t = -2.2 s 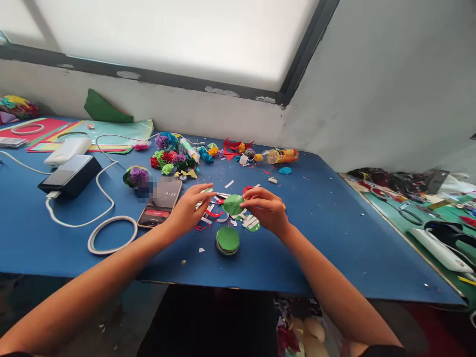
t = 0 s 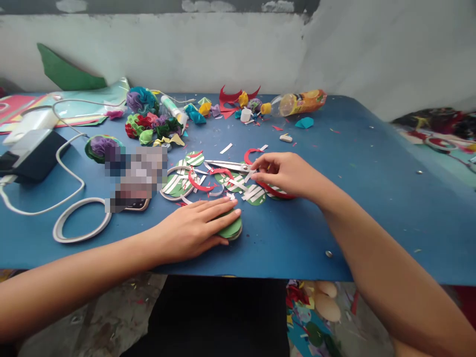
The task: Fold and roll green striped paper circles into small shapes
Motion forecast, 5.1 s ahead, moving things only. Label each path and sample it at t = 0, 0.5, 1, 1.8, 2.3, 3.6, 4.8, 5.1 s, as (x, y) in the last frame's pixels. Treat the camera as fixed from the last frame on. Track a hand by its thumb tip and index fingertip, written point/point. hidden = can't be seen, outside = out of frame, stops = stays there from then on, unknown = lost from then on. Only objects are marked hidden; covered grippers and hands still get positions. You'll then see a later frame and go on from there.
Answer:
green paper circle with white tape stripes: (254, 194) (254, 194) (250, 194) (242, 184) (239, 167) (224, 193) (222, 197) (225, 191)
left hand: (224, 238)/(241, 214) (214, 221)/(243, 217) (221, 225)/(242, 217) (218, 211)/(229, 197) (231, 182)/(230, 178) (218, 195)/(222, 193) (217, 187)/(217, 190) (218, 181)/(218, 187)
right hand: (251, 176)/(252, 172) (255, 195)/(250, 190) (254, 197)/(254, 193) (241, 188)/(239, 179) (233, 182)/(235, 161) (226, 201)/(219, 200) (228, 200)/(223, 201) (231, 192)/(224, 192)

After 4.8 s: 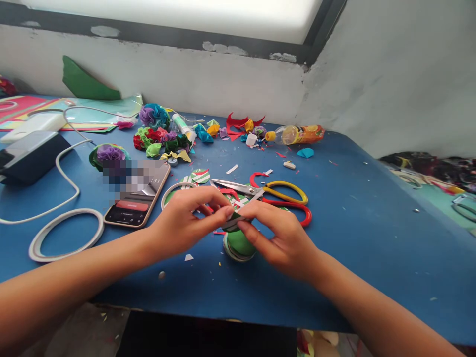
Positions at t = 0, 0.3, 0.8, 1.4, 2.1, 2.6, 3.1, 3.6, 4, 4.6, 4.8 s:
green paper circle with white tape stripes: (234, 221) (237, 215) (237, 219) (239, 233) (235, 230) (233, 231) (234, 232) (234, 231) stops
left hand: (231, 211)/(230, 214) (233, 205)/(232, 210) (236, 212)/(236, 205) (235, 221)/(235, 219) (231, 221)/(230, 220) (232, 221)/(230, 226) (233, 226)/(235, 224) (232, 224)/(234, 224) (232, 223)/(237, 223) (231, 222)/(232, 223) (230, 220)/(230, 222)
right hand: (242, 226)/(236, 227) (245, 217)/(238, 216) (244, 224)/(230, 214) (246, 222)/(237, 230) (239, 227)/(226, 222) (239, 231)/(228, 226) (241, 233)/(229, 228) (242, 233)/(229, 227) (242, 230)/(230, 227) stops

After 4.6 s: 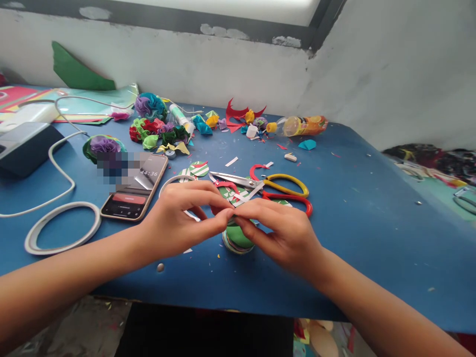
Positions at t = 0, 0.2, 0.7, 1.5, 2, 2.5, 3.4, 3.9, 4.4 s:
green paper circle with white tape stripes: (233, 219) (232, 220) (233, 222) (236, 207) (238, 198) (235, 209) (242, 190) (238, 197) (231, 194)
left hand: (229, 215)/(230, 216) (229, 212)/(229, 214) (226, 215)/(230, 215) (217, 199)/(216, 203) (218, 178)/(216, 185) (225, 201)/(223, 206) (226, 190)/(225, 199) (233, 213)/(227, 214) (233, 210)/(230, 212)
right hand: (241, 223)/(230, 218) (240, 223)/(232, 218) (239, 224)/(229, 216) (247, 209)/(238, 204) (249, 197)/(242, 192) (246, 202)/(240, 198) (251, 193)/(250, 191) (246, 198)/(245, 183) (242, 214)/(235, 209)

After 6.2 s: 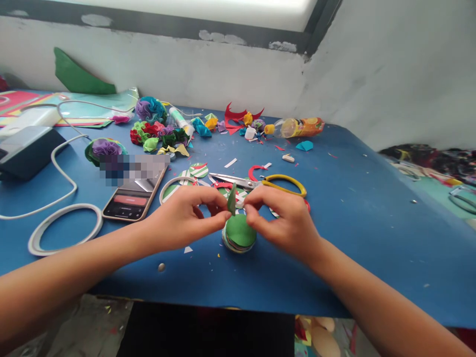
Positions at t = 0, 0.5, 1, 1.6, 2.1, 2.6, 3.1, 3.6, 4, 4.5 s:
green paper circle with white tape stripes: (232, 200) (234, 194) (241, 194) (237, 190) (237, 193) (230, 200) (237, 187) (237, 182) (231, 184) (227, 198)
left hand: (229, 215)/(227, 218) (224, 208)/(222, 212) (229, 206)/(226, 210) (233, 205)/(230, 206) (227, 210)/(229, 210) (232, 217)/(234, 219) (228, 201)/(225, 203) (231, 201)/(229, 203) (232, 203)/(232, 204) (229, 213)/(233, 214)
right hand: (248, 207)/(245, 211) (264, 174)/(266, 183) (254, 195)/(251, 180) (244, 199)/(247, 197) (242, 211)/(233, 205) (242, 216)/(235, 219) (271, 173)/(273, 182) (244, 197)/(242, 203) (244, 206)/(254, 205) (242, 213)/(231, 208)

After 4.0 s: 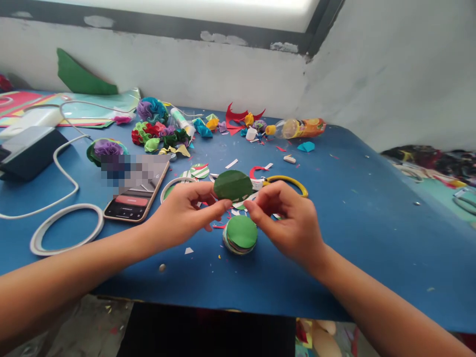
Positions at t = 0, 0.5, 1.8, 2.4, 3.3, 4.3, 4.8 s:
green paper circle with white tape stripes: (233, 185) (229, 199) (231, 186) (238, 196) (226, 203) (234, 202) (235, 199)
left hand: (233, 204)/(234, 205) (231, 214)/(234, 215) (233, 206)/(234, 207) (239, 218)/(234, 215) (231, 221)/(231, 220) (231, 222)/(234, 221) (231, 214)/(232, 217)
right hand: (246, 207)/(256, 206) (243, 215)/(232, 209) (258, 194)/(255, 202) (239, 210)/(239, 217) (239, 218)/(230, 214) (248, 210)/(246, 215) (259, 191)/(249, 186)

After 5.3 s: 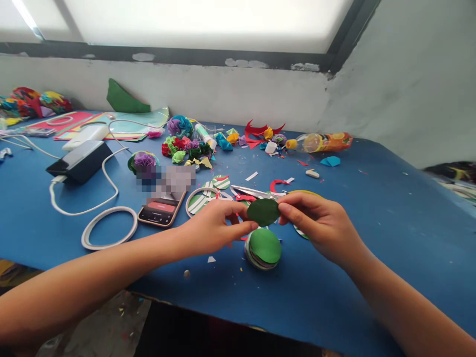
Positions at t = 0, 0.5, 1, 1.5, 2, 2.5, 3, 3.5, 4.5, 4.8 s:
green paper circle with white tape stripes: (263, 211) (267, 210) (271, 221) (265, 250) (263, 249) (263, 249) (265, 254) (257, 240) stops
green paper circle with white tape stripes: hidden hidden hidden (218, 194) (218, 194) (218, 194) (218, 194) (218, 194) (203, 204) (281, 217)
left hand: (257, 227)/(256, 228) (258, 210)/(259, 211) (256, 220)/(265, 216) (249, 240)/(258, 241) (247, 242)/(264, 242) (244, 242)/(264, 246) (255, 262)/(276, 252) (260, 265)/(289, 257) (195, 204)/(199, 204) (275, 219)/(268, 220)
right hand: (277, 207)/(274, 209) (278, 203)/(274, 207) (291, 219)/(286, 217) (305, 255)/(287, 251) (293, 257)/(283, 251) (297, 256)/(282, 251) (290, 259)/(281, 252) (314, 235)/(303, 239) (303, 219)/(295, 224) (303, 241)/(308, 206)

